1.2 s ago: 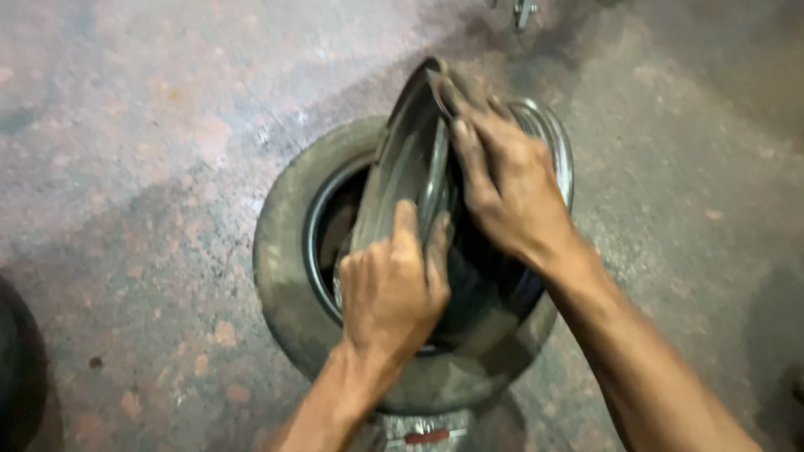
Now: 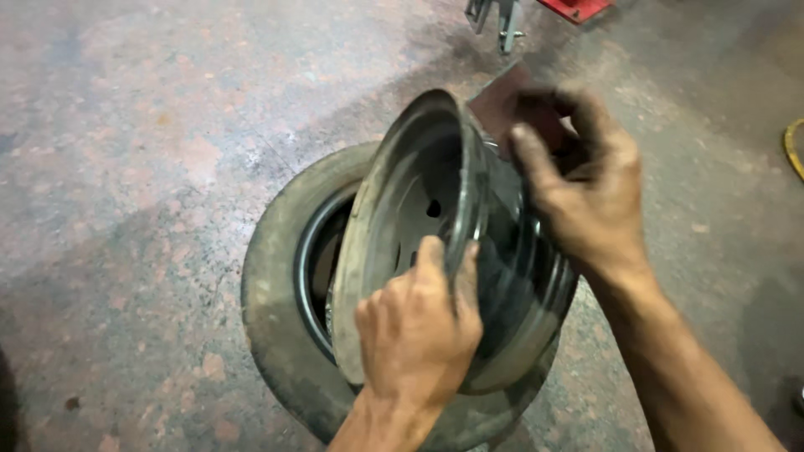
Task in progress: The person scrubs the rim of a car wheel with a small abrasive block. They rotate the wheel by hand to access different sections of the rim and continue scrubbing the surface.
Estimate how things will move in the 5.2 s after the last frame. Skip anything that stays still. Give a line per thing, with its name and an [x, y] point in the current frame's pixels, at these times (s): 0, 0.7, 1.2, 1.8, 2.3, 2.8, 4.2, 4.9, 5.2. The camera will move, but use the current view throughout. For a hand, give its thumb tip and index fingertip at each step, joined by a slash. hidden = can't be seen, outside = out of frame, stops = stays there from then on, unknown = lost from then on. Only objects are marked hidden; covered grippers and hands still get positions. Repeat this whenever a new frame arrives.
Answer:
reddish-brown abrasive pad: [513, 108] [442, 179] [456, 120] [440, 125] [412, 179] [412, 124] hidden hidden hidden
left hand: [474, 249]/[445, 266] [462, 259]/[436, 266] [452, 265]/[429, 275] [440, 288]/[415, 299] [440, 239]/[410, 235] [441, 248]/[411, 237] [432, 259]/[425, 226] [434, 260]/[428, 225] [415, 276]/[412, 246]
right hand: [516, 133]/[528, 87] [496, 216]/[450, 161] [508, 209]/[467, 144] [501, 216]/[448, 144] [490, 208]/[416, 166] [472, 183]/[417, 127] [469, 213]/[465, 160] [463, 185]/[465, 149] [470, 194]/[471, 157]

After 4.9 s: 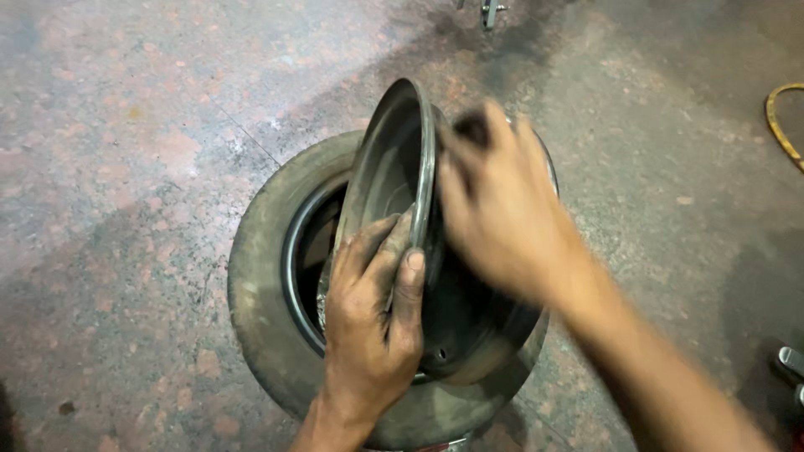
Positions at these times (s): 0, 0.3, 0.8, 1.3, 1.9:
reddish-brown abrasive pad: hidden hidden [472, 166] [438, 190] [437, 232]
left hand: [421, 258]/[414, 220] [402, 275]/[399, 242] [429, 272]/[417, 277] [429, 272]/[413, 262] [403, 288]/[408, 267]
right hand: [449, 174]/[450, 135] [457, 184]/[457, 144] [452, 192]/[473, 135] [468, 235]/[433, 178] [421, 302]/[390, 248]

